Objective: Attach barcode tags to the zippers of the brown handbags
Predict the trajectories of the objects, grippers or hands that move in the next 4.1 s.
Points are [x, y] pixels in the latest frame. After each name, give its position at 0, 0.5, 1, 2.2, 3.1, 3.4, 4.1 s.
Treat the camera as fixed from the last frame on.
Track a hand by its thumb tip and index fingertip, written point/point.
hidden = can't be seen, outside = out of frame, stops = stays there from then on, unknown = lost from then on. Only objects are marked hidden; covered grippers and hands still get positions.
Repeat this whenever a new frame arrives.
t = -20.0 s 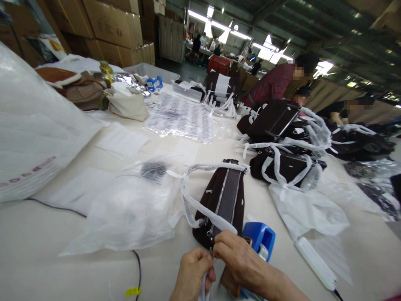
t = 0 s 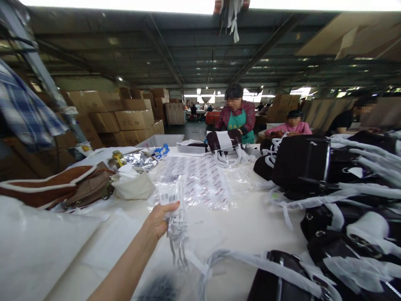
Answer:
dark brown handbag with white-wrapped handles: [289, 283] outside hidden hidden hidden hidden hidden
bundle of barcode tags in clear plastic: [173, 209] hidden hidden hidden outside hidden hidden

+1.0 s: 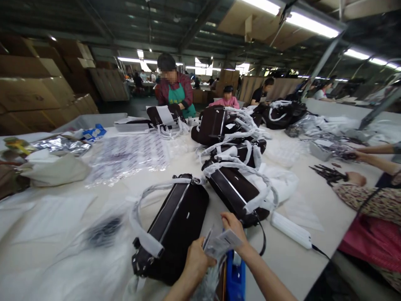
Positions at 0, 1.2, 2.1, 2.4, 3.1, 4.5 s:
bundle of barcode tags in clear plastic: [218, 249] [229, 212] [216, 228] [215, 230] [215, 236] [205, 243]
right hand: [222, 218]/[218, 217] [242, 199]/[240, 201] [226, 206]/[226, 210] [224, 209]/[224, 213] [223, 214]/[224, 218] [175, 259]/[179, 271]

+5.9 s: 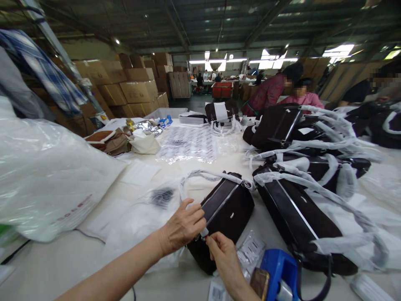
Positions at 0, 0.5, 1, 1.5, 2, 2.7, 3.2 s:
single barcode tag with white string: [206, 239] [208, 242] [207, 246] [206, 246] [204, 246] [204, 258] [209, 250]
left hand: [201, 222]/[203, 225] [199, 226]/[200, 234] [201, 237]/[203, 240] [196, 238]/[201, 241] [186, 266]/[190, 268] [205, 270]/[200, 268] [204, 260]/[201, 264]
right hand: [207, 235]/[208, 248] [209, 237]/[209, 249] [209, 236]/[210, 250] [208, 239]/[209, 249] [210, 254]/[207, 249] [203, 254]/[205, 266] [208, 256]/[210, 268]

